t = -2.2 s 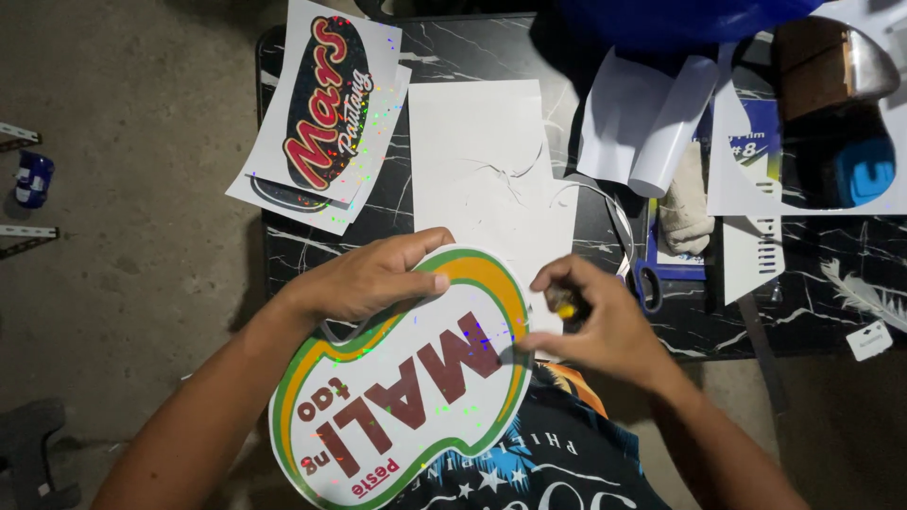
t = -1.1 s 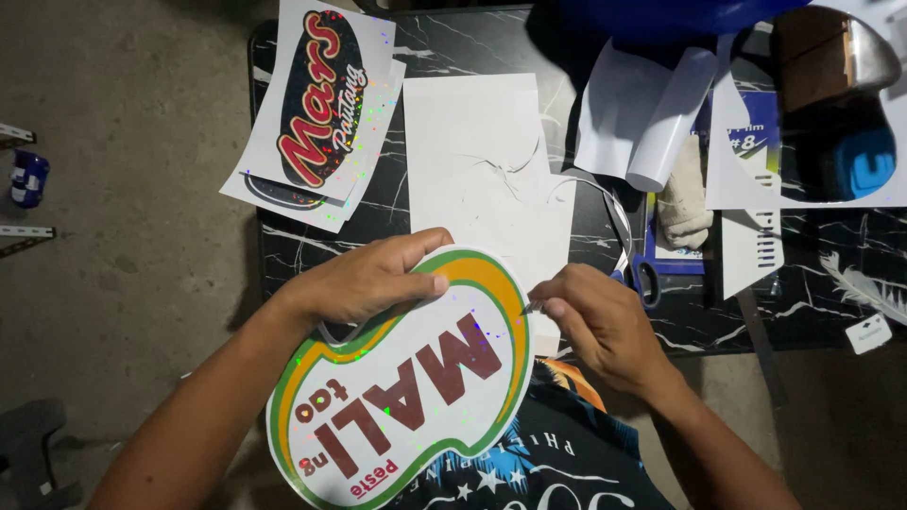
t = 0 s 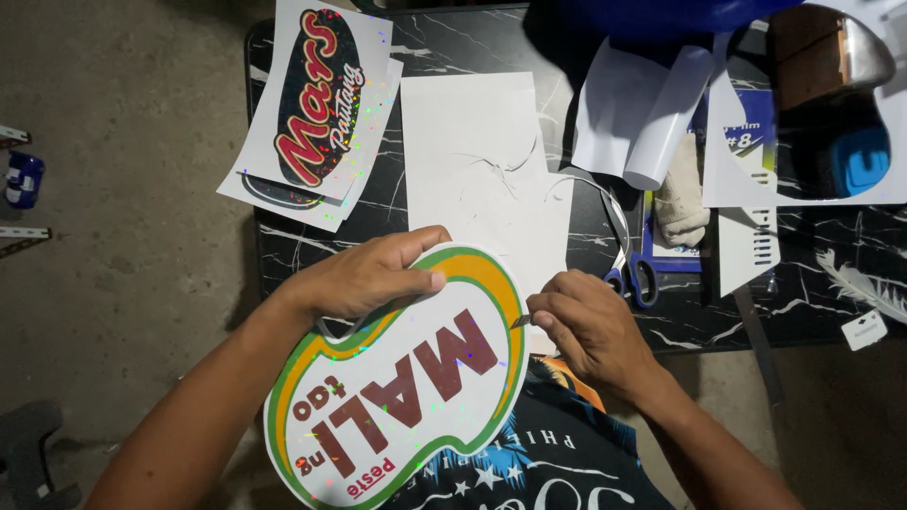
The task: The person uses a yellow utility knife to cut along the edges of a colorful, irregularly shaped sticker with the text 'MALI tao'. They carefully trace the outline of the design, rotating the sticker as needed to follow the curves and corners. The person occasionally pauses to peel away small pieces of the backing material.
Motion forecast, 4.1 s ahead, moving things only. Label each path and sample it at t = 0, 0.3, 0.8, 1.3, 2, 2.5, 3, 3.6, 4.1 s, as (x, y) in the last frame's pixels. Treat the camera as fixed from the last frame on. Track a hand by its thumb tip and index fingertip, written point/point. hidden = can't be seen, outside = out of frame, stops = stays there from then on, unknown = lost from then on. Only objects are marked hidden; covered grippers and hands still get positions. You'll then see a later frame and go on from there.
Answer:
MALI ng tao sticker cutout: (397, 378) (399, 379) (400, 386) (399, 387) (392, 389) (404, 393) (402, 346) (414, 313) (428, 283)
yellow and black utility knife: (529, 319) (555, 327) (571, 319) (586, 322) (607, 264) (594, 317) (597, 295) (580, 284) (579, 261)
left hand: (447, 281)/(452, 277) (446, 280)/(450, 281) (448, 285)/(452, 283) (445, 287)/(450, 280) (446, 292)/(446, 285) (450, 301)/(465, 288) (191, 338)/(283, 313) (301, 345)/(312, 321) (303, 320)/(324, 291)
right hand: (538, 315)/(531, 309) (562, 327)/(541, 334) (528, 330)/(531, 309) (544, 322)/(542, 320) (577, 251)/(577, 268) (546, 319)/(541, 301) (556, 291)/(551, 275) (549, 276)/(546, 263) (552, 250)/(551, 236)

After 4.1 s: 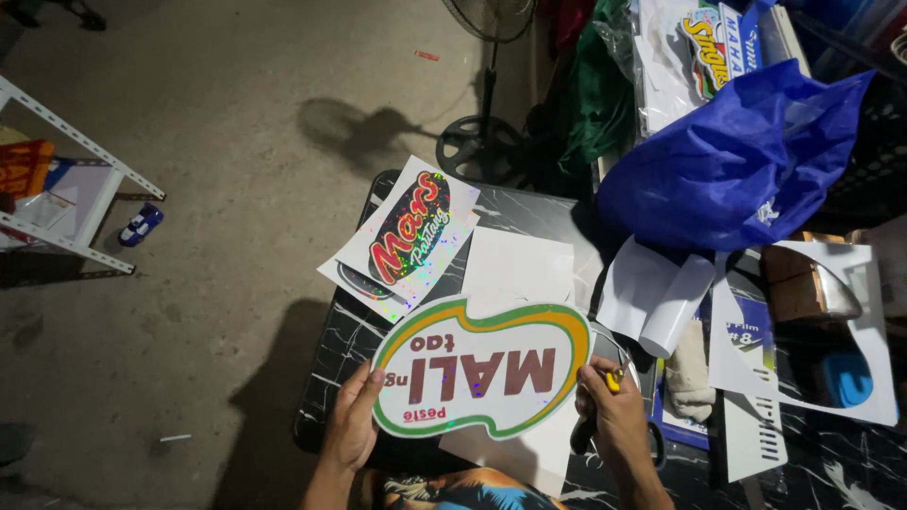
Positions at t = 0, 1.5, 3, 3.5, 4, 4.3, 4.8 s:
MALI ng tao sticker cutout: (482, 371) (464, 278) (465, 312) (480, 371) (482, 377) (489, 404) (500, 356)
yellow and black utility knife: (608, 385) (581, 415) (587, 403) (593, 379) (597, 405) (600, 397) (526, 403)
left hand: (379, 371)/(397, 355) (383, 279)/(393, 273) (411, 352)/(414, 338) (393, 387)/(406, 375) (380, 395)/(394, 381) (432, 425)/(453, 397) (462, 412)/(470, 375)
right hand: (587, 370)/(585, 362) (564, 390)/(559, 387) (569, 382)/(560, 372) (569, 365)/(572, 346) (575, 384)/(576, 368) (574, 373)/(575, 357) (522, 432)/(530, 375)

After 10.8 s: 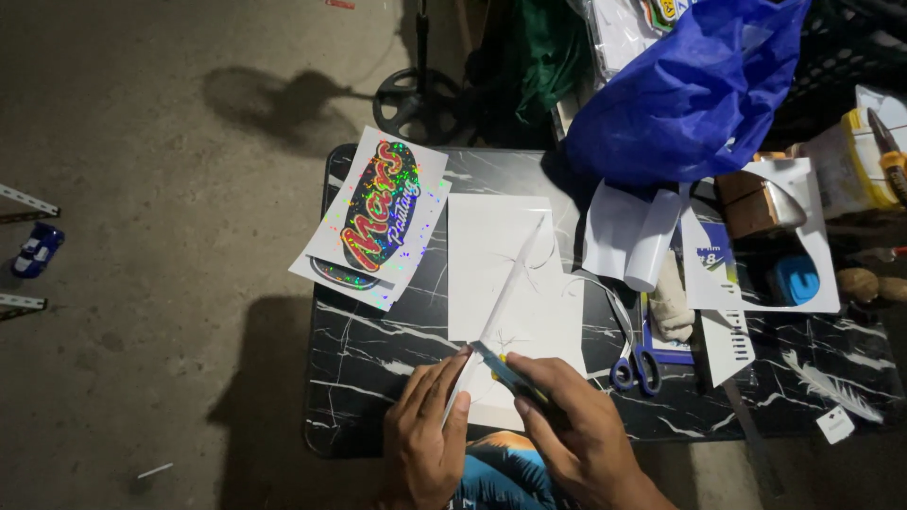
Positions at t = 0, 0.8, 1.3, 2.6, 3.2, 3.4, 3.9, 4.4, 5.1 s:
MALI ng tao sticker cutout: (492, 319) (480, 366) (488, 375) (454, 356) (458, 362) (436, 365) (423, 405) stops
yellow and black utility knife: (517, 382) (633, 337) (627, 324) (577, 358) (564, 373) (557, 375) (544, 305) (480, 280) (462, 291)
left hand: (460, 393)/(459, 351) (419, 372)/(438, 352) (416, 364)/(441, 349) (359, 372)/(368, 357) (381, 373)/(386, 351) (383, 353)/(383, 342) (425, 312)/(428, 312) (427, 307)/(426, 305) (421, 307)/(424, 304)
right hand: (521, 405)/(513, 356) (601, 362)/(606, 324) (612, 324)/(603, 305) (557, 357)/(556, 347) (549, 369)/(546, 357) (539, 374)/(536, 361) (550, 312)/(532, 282) (476, 294)/(451, 265) (461, 308)/(426, 285)

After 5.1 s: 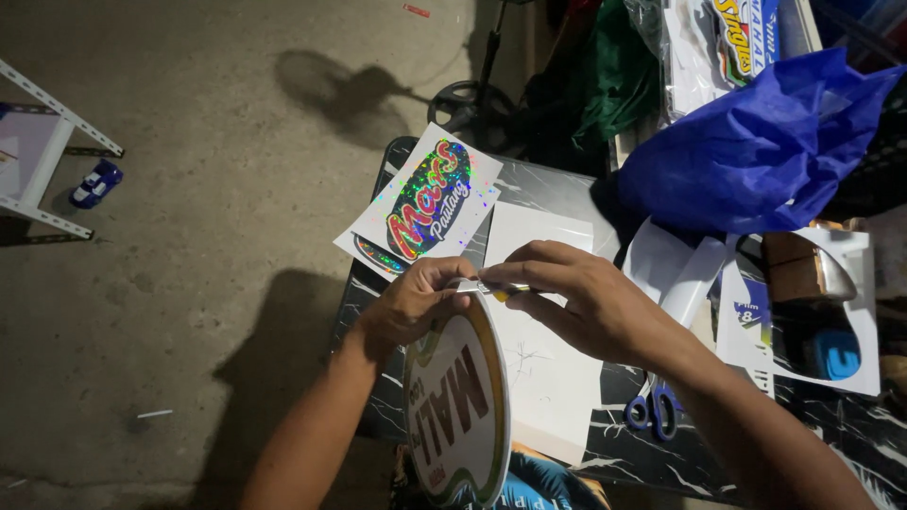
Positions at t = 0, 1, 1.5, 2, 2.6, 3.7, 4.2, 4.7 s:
MALI ng tao sticker cutout: (456, 397) (450, 391) (454, 396) (453, 398) (451, 399) (538, 354) stops
yellow and black utility knife: (516, 290) (518, 285) (511, 288) (510, 295) (513, 293) (567, 228) (570, 235) (572, 236)
left hand: (466, 300)/(468, 298) (465, 288)/(466, 295) (467, 297)/(467, 301) (469, 299)/(471, 304) (469, 294)/(466, 299) (529, 243)/(540, 243) stops
right hand: (511, 306)/(482, 278) (511, 310)/(486, 281) (507, 302)/(480, 280) (511, 307)/(481, 281) (515, 308)/(486, 280) (564, 242)/(545, 218) (572, 249)/(547, 226) (575, 248)/(547, 224)

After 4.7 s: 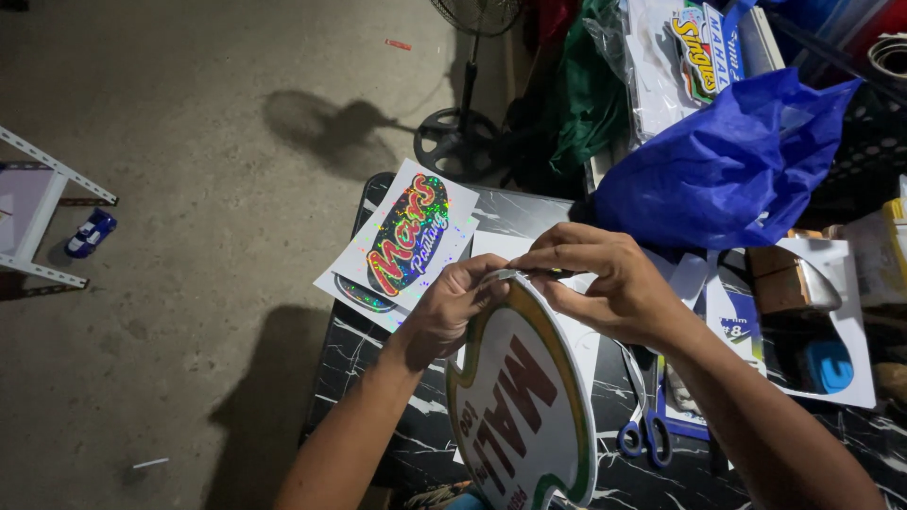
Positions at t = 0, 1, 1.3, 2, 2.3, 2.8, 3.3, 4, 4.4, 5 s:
left hand: (504, 280)/(521, 282) (505, 287)/(521, 289) (502, 284)/(520, 287) (500, 284)/(520, 287) (492, 279)/(513, 280) (494, 278)/(516, 280) (486, 276)/(508, 280) (484, 279)/(508, 281) (479, 276)/(501, 281) (472, 275)/(494, 279)
right hand: (549, 285)/(519, 262) (544, 291)/(517, 268) (546, 294)/(519, 269) (545, 293)/(516, 268) (546, 292)/(517, 268) (547, 294)/(519, 269) (546, 301)/(522, 277) (543, 301)/(516, 274) stops

